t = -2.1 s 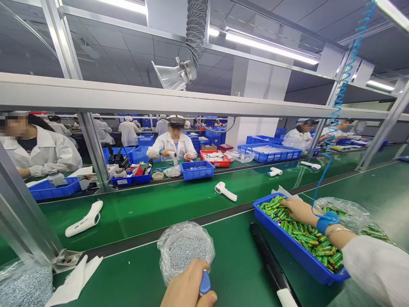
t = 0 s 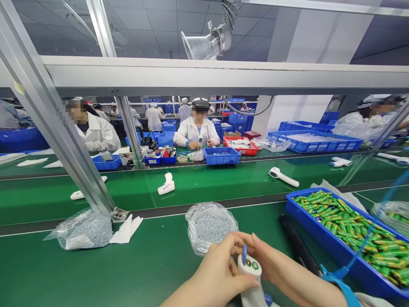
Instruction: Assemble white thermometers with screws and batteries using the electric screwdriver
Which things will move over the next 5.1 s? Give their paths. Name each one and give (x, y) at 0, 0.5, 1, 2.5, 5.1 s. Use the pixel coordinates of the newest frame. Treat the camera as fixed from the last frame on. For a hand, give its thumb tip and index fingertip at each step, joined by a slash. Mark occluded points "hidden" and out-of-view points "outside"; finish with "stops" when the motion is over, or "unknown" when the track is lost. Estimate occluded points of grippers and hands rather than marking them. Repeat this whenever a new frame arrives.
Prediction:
white and blue thermometer: (252, 285) (255, 287) (262, 290) (299, 182) (299, 182)
black electric screwdriver: (300, 246) (300, 246) (300, 246) hidden (394, 265)
left hand: (256, 286)/(249, 251) (266, 302)/(253, 263) outside/(257, 269) (212, 239)/(213, 235) (222, 235)/(221, 230)
right hand: (251, 232)/(229, 231) (259, 269)/(232, 256) (270, 284)/(239, 269) (215, 198)/(213, 190) outside/(388, 225)

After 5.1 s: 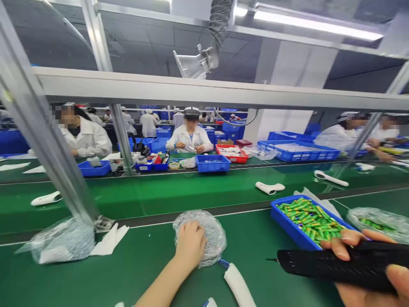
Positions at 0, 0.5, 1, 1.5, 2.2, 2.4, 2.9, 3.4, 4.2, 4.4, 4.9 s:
black electric screwdriver: (351, 265) (299, 241) (286, 243) (285, 244) (280, 244) (275, 245) (248, 239) (237, 235) (263, 245) (276, 246) (273, 255)
left hand: (208, 244)/(207, 239) (202, 233)/(204, 237) (205, 234)/(207, 239) (215, 245)/(216, 250) (222, 257)/(218, 254) outside/(250, 305) outside outside (238, 292)/(240, 291) (205, 241)/(206, 242) (215, 247)/(215, 252)
right hand: (376, 249)/(343, 227) (322, 235)/(310, 218) (291, 241)/(283, 222) (282, 242)/(276, 221) (266, 241)/(263, 223) (265, 244)/(259, 226) (230, 243)/(229, 227) (220, 239)/(222, 225) (257, 241)/(254, 224) (271, 240)/(269, 223) (277, 255)/(273, 231)

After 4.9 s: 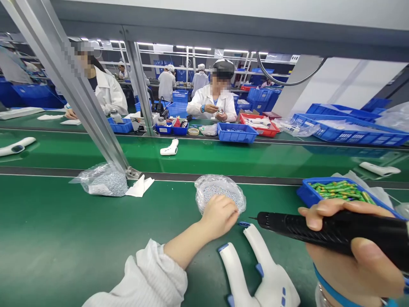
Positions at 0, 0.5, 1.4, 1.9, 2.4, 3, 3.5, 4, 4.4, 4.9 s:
black electric screwdriver: (342, 233) (336, 235) (327, 239) (281, 239) (252, 232) (263, 251) (263, 254) (263, 257) (256, 248) (247, 232)
left hand: (235, 208)/(235, 212) (239, 216)/(239, 219) (222, 202)/(225, 201) outside/(237, 306) outside (225, 269)/(222, 251) (223, 258)/(225, 257) (222, 258)/(225, 257) outside outside
right hand: (355, 235)/(348, 208) (335, 235)/(331, 208) (330, 240)/(318, 210) (262, 236)/(256, 211) (231, 231)/(229, 214) (294, 258)/(270, 218) unknown

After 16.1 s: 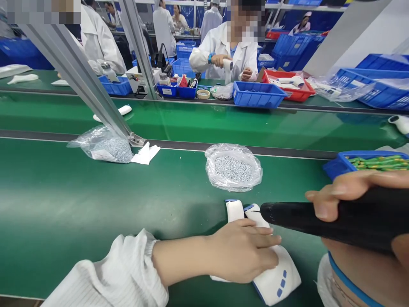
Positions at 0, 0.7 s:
black electric screwdriver: (348, 220) (291, 214)
right hand: (398, 229)/(378, 179) (282, 214)/(282, 182)

